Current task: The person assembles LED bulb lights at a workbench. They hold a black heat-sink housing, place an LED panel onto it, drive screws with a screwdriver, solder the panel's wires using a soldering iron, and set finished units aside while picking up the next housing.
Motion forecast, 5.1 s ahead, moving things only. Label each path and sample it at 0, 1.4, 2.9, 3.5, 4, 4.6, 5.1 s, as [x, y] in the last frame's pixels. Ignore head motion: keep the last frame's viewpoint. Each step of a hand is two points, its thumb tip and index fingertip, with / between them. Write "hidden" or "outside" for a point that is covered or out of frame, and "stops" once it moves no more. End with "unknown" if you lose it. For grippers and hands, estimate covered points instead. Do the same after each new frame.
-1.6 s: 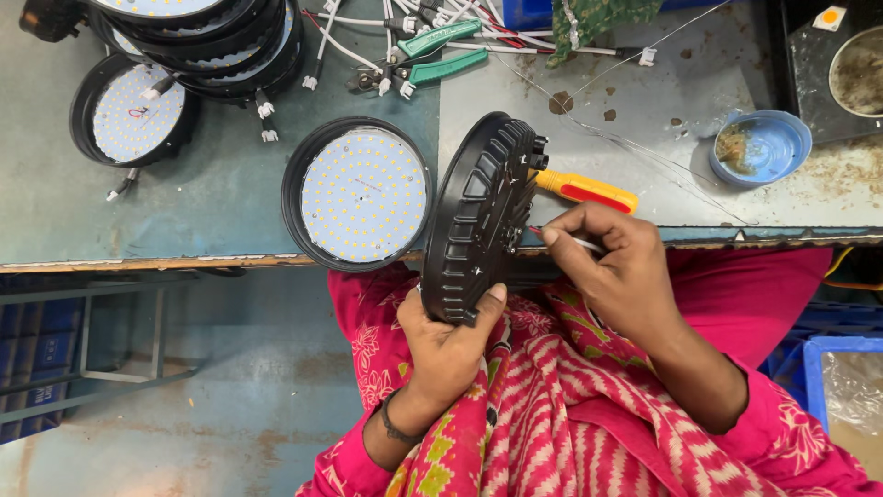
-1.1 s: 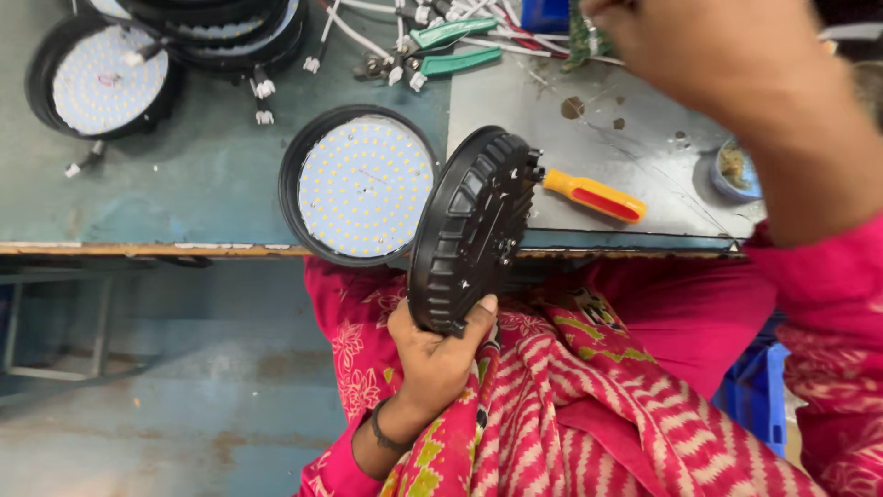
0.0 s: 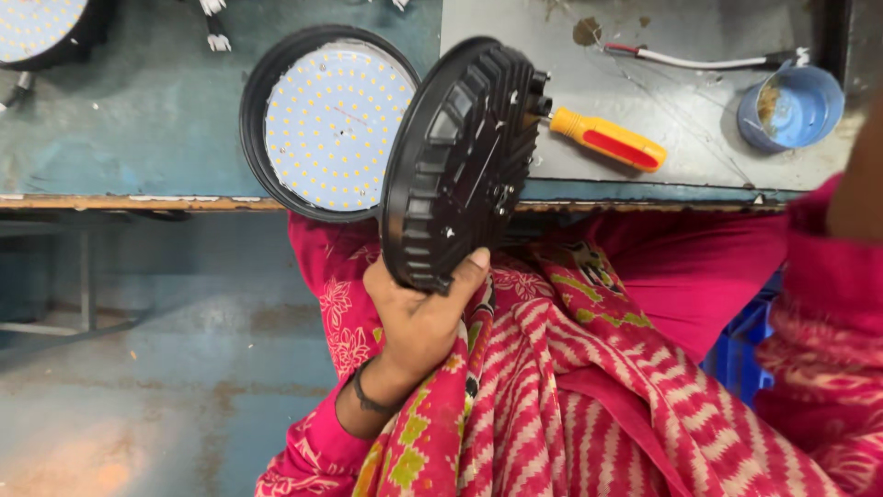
round black LED light housing: [459, 166] [469, 164] [556, 205] [596, 215] [597, 227] [381, 191] [485, 6]
yellow and red screwdriver: [577, 128] [577, 128] [577, 128] [577, 128] [577, 128] [560, 112] [749, 120]
white cable with connector: hidden [575, 202] hidden [573, 211] [574, 224] [488, 186] [553, 119]
left hand: [479, 258]/[471, 243] [494, 238]/[483, 229] [580, 291]/[589, 240] [595, 289]/[641, 258] [600, 301]/[643, 270] [450, 269]/[378, 239] [512, 73]/[550, 3]
right hand: outside [543, 191]/[539, 192] [594, 238]/[586, 215] [587, 261]/[589, 215] [593, 272]/[597, 226] [580, 136]/[565, 94] [775, 125]/[776, 87]

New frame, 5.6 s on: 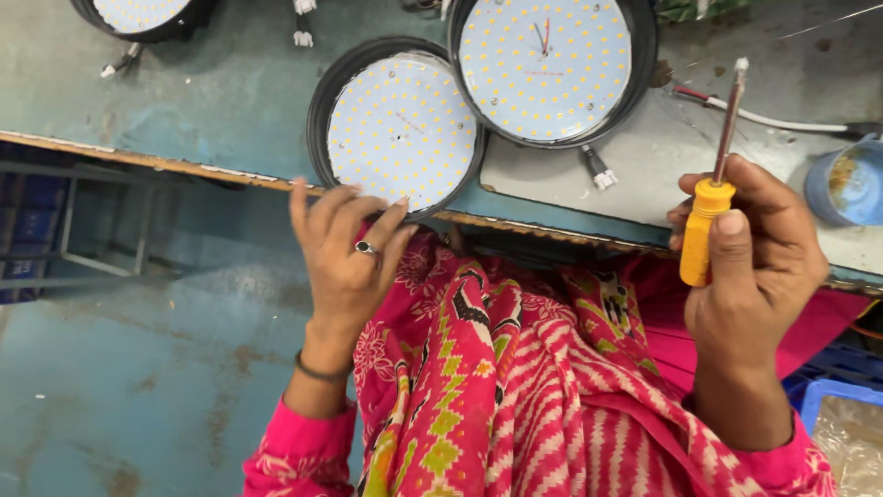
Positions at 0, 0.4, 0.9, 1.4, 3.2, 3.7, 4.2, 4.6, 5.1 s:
round black LED light housing: [397, 130] [402, 138] [394, 155] [481, 173] [355, 138] [362, 146] [367, 164] [528, 169] [547, 163]
yellow and red screwdriver: [713, 196] [650, 224] [537, 233] [649, 220] [728, 116] stops
white cable with connector: hidden hidden hidden hidden hidden hidden hidden [619, 206] [640, 218]
left hand: [414, 224]/[406, 200] [357, 226]/[326, 202] [425, 227]/[406, 194] [499, 257]/[485, 234] [390, 219]/[342, 165] [397, 224]/[363, 185] [392, 245]/[354, 192] [517, 261]/[512, 224] [542, 252]/[535, 223]
right hand: [726, 211]/[728, 178] [630, 253]/[645, 207] [549, 261]/[527, 212] [651, 267]/[594, 208] [726, 63]/[729, 1] unknown

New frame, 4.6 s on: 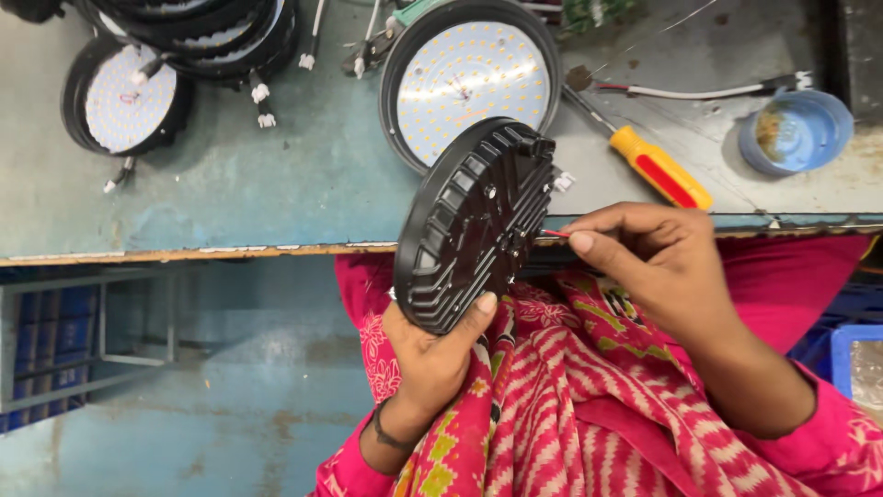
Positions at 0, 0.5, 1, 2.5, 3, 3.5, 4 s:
round black LED light housing: [473, 225] [485, 218] [501, 219] [624, 240] [595, 254] [584, 255] [584, 252]
white cable with connector: [563, 235] [581, 242] [584, 248] hidden [580, 251] [574, 254] [572, 249]
left hand: [485, 302]/[473, 271] [503, 290]/[491, 267] [523, 290]/[502, 260] [603, 317]/[635, 305] [583, 328]/[617, 308] [566, 315]/[607, 297] [563, 309]/[605, 283]
right hand: [581, 238]/[569, 234] [555, 244]/[550, 235] [561, 243]/[570, 234] [593, 273]/[599, 263] [575, 290]/[579, 274] [582, 304]/[584, 282] [589, 309]/[590, 281]

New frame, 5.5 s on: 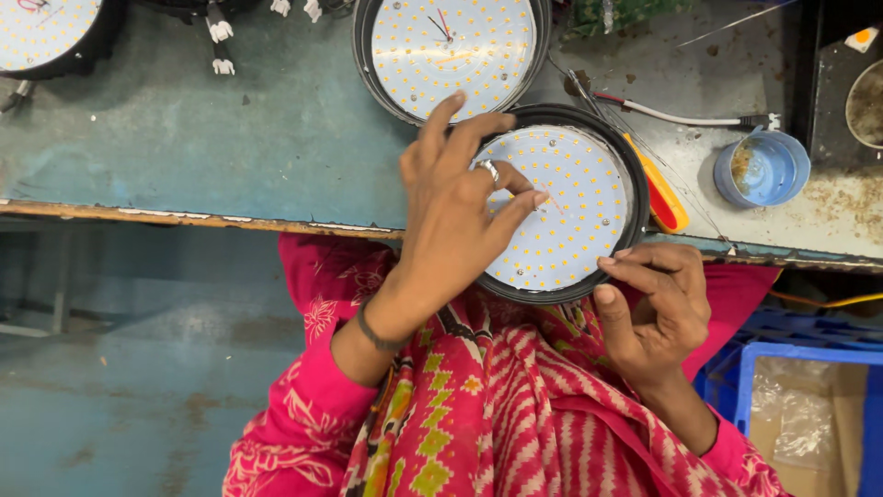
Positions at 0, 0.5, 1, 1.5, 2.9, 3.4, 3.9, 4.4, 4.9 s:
left hand: [540, 206]/[519, 194] [543, 166]/[505, 175] [550, 188]/[519, 196] [535, 168]/[503, 177] [537, 203]/[537, 192] [530, 180]/[521, 175] [538, 200]/[540, 193] [535, 215]/[524, 211] [529, 214]/[520, 207]
right hand: [594, 280]/[609, 262] [602, 273]/[616, 259] [596, 276]/[610, 262] [589, 277]/[604, 263] [563, 254]/[562, 206] [557, 244]/[556, 208] [565, 239]/[592, 228] [744, 212]/[792, 217] [740, 200]/outside

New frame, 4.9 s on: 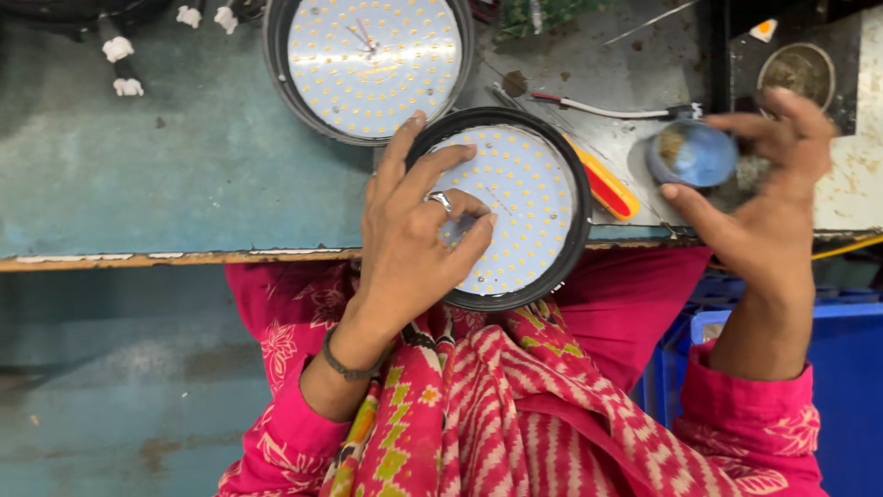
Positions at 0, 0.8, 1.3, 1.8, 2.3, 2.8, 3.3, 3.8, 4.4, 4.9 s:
small blue plastic cup: [693, 153] [539, 202] [528, 209] [530, 210] [534, 208] [535, 207] [703, 178] [675, 177] [664, 182] [664, 182]
right hand: [674, 190]/[787, 106] [536, 240]/[598, 140] [531, 241]/[580, 159] [532, 239]/[593, 152] [538, 240]/[608, 127] [541, 244]/[625, 121] [666, 220]/[836, 164] [654, 214]/[799, 158] outside outside

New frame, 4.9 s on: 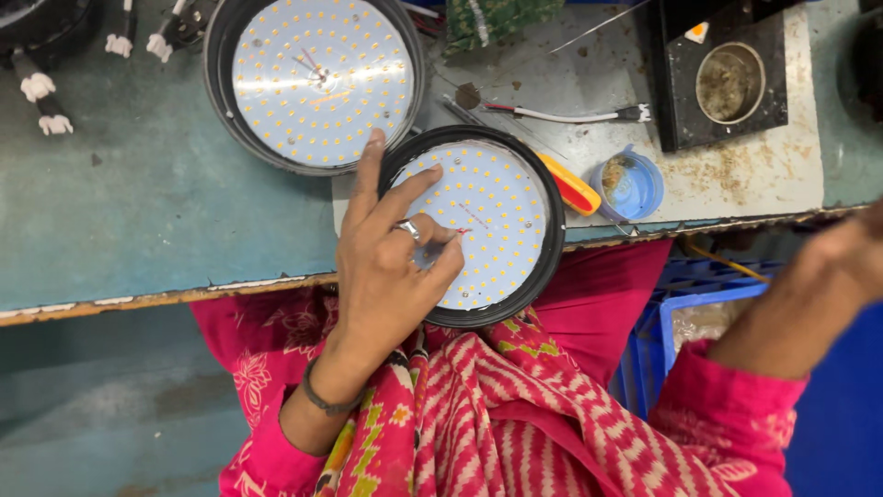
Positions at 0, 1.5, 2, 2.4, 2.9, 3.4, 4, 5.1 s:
blue and yellow soldering iron: hidden [666, 240] [665, 208] [660, 208] [662, 212] [667, 210] [664, 217] [679, 206]
right hand: outside [707, 223]/[715, 219] [726, 182]/[718, 193] [712, 183]/[709, 189] [711, 189]/[709, 192] [721, 190]/[718, 190] [712, 196]/[712, 203] [745, 221]/[723, 198]

